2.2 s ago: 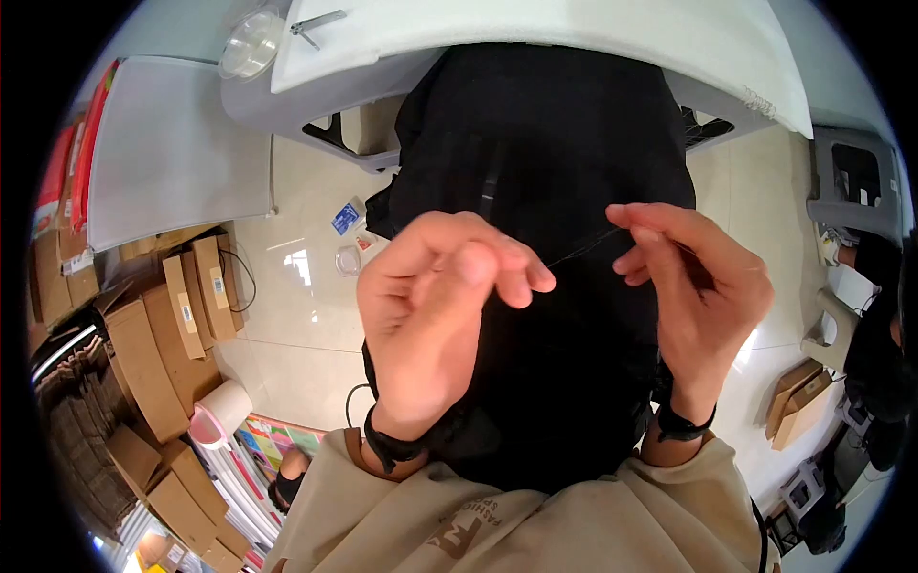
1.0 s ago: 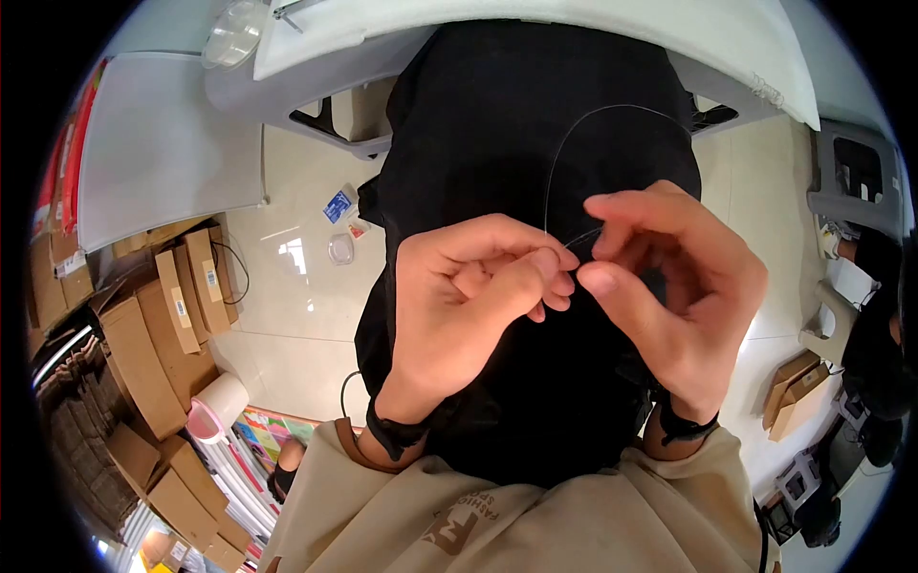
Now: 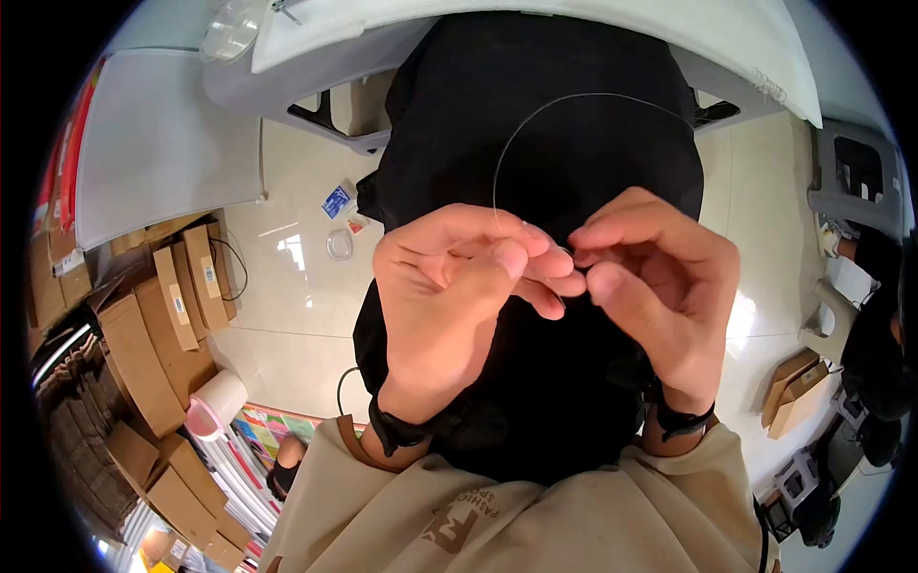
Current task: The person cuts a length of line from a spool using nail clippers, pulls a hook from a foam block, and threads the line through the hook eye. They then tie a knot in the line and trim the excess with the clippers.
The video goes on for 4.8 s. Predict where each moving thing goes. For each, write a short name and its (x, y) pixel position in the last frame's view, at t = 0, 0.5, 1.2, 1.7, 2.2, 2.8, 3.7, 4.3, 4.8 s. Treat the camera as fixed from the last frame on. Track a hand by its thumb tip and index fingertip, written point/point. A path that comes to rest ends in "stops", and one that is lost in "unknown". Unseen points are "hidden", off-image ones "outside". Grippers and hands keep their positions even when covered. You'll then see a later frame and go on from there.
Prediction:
clear fishing line: (496, 193) (547, 215) (631, 316) (563, 215) (443, 166) (442, 77) (440, 311) (584, 208) (628, 174)
left hand: (508, 245)/(535, 230) (547, 272)/(561, 261) (547, 262)/(559, 242) (551, 280)/(558, 258) (448, 212)/(494, 218) (359, 222)/(431, 175) (296, 558)/(340, 563) outside outside
right hand: (601, 273)/(594, 238) (596, 296)/(605, 294) (584, 327)/(591, 305) (581, 325)/(578, 307) (605, 340)/(582, 350) (587, 373)/(582, 373) (641, 327)/(605, 305) (765, 73)/(760, 94) outside

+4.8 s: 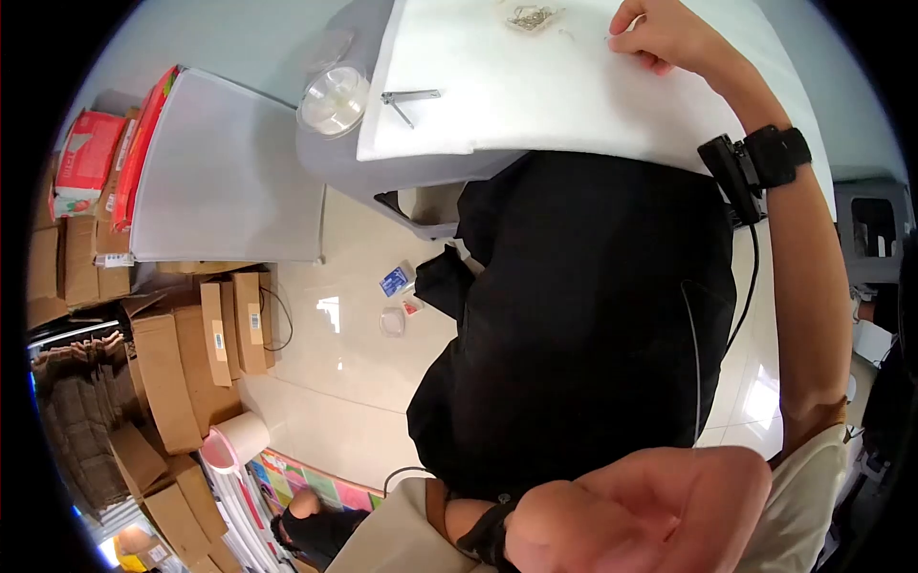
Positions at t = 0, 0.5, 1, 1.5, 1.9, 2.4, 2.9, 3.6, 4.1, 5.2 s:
clear fishing line: (697, 365) (722, 382) (736, 372) (691, 364) (672, 359) (665, 349) (662, 345) (658, 347) (655, 345) (631, 342)
small metal fishing hook: (608, 39) (626, 28) (641, 41) hidden hidden hidden hidden hidden hidden hidden
left hand: (655, 558)/outside (690, 549)/outside (688, 518)/(696, 551) (679, 440)/(713, 477) (650, 404)/(692, 439) (637, 384)/(682, 413) (641, 390)/(683, 417) (655, 373)/(684, 399) (652, 366)/(675, 378) (613, 367)/(617, 380)
right hand: (623, 44)/(623, 41) (616, 42)/(617, 37) (671, 57)/(667, 48) (805, 522)/(829, 509) (724, 563)/(720, 558) outside outside outside outside outside

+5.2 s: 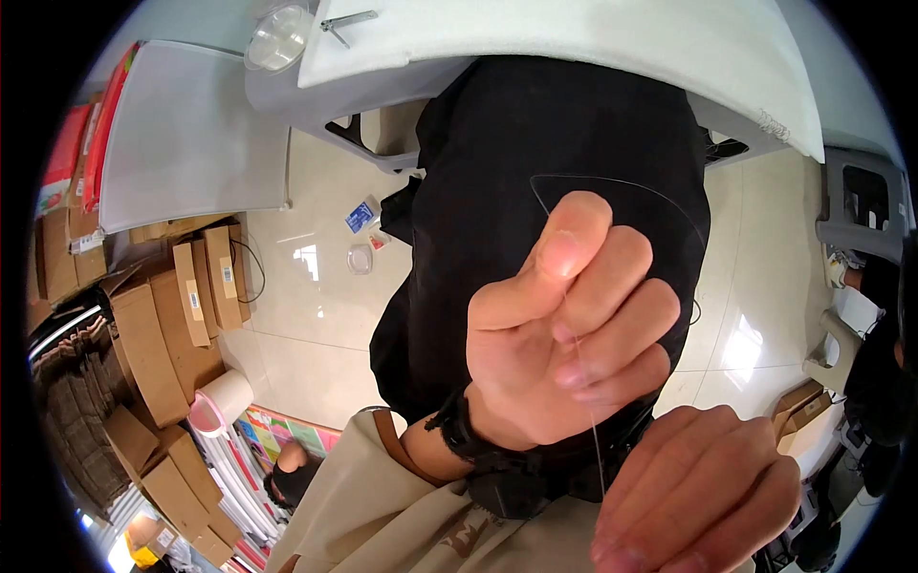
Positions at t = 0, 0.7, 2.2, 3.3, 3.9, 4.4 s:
clear fishing line: (546, 211) (577, 211) (478, 314) (445, 370) (464, 359) (465, 353)
left hand: (535, 251)/(540, 265) (572, 237)/(578, 263) (579, 548)/(572, 563) (605, 556)/(581, 537) (594, 562)/(586, 550) (625, 558)/(605, 537)
right hand: outside (624, 563)/(665, 523) (638, 527)/(721, 479) (703, 551)/(666, 520) (672, 544)/(676, 502) (668, 533)/(674, 495)

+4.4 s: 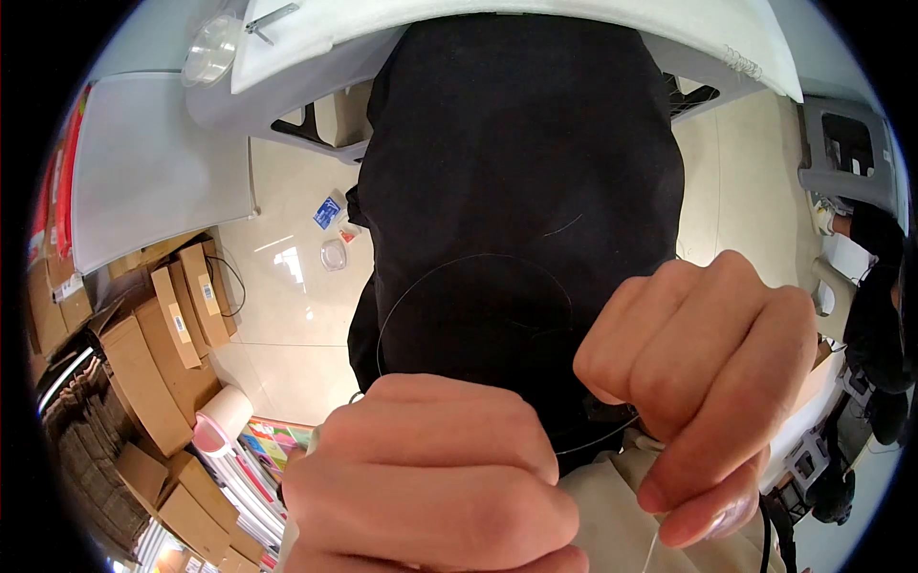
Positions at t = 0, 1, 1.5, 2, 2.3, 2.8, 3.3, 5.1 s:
clear fishing line: (379, 351) (383, 353) (382, 351) (397, 350) (418, 346) (428, 341) (406, 325) (431, 326)
left hand: outside/(557, 569) (592, 569)/(527, 544) (575, 557)/(553, 547) (408, 465)/(388, 473) (632, 553)/(604, 562) (645, 558)/(640, 549) (694, 572)/(671, 549) unknown
right hand: (651, 549)/(657, 502) (641, 545)/(655, 495) (640, 543)/(656, 492) (638, 542)/(651, 491) (654, 535)/(662, 488) (662, 522)/(678, 459) (697, 472)/(690, 429) (740, 497)/(726, 415)

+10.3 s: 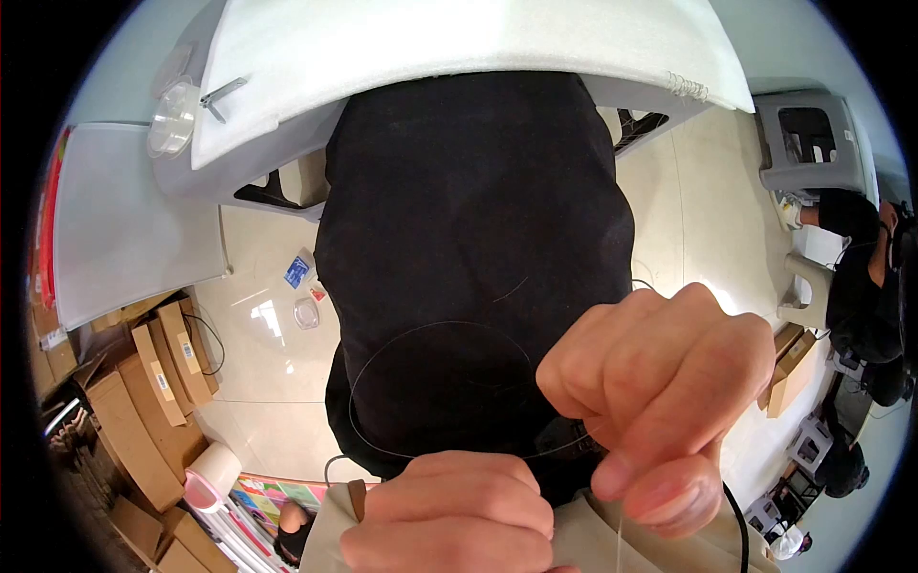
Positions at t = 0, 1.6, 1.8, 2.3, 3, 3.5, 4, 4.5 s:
clear fishing line: (357, 427) (356, 427) (357, 427) (393, 386) (416, 347) (407, 372) (405, 372) (399, 376)
small metal fishing hook: hidden hidden hidden (556, 553) (589, 551) (668, 528) hidden hidden
left hand: outside outside/(547, 566) outside (491, 562)/(462, 530) (575, 497)/(536, 463) (732, 520)/(657, 506) (619, 533)/(565, 515) (647, 563)/(573, 547)
right hand: outside/(627, 493) (657, 569)/(627, 492) (624, 569)/(614, 488) outside/(613, 523) (615, 530)/(655, 492) (700, 516)/(738, 445) (581, 568)/(663, 556) outside

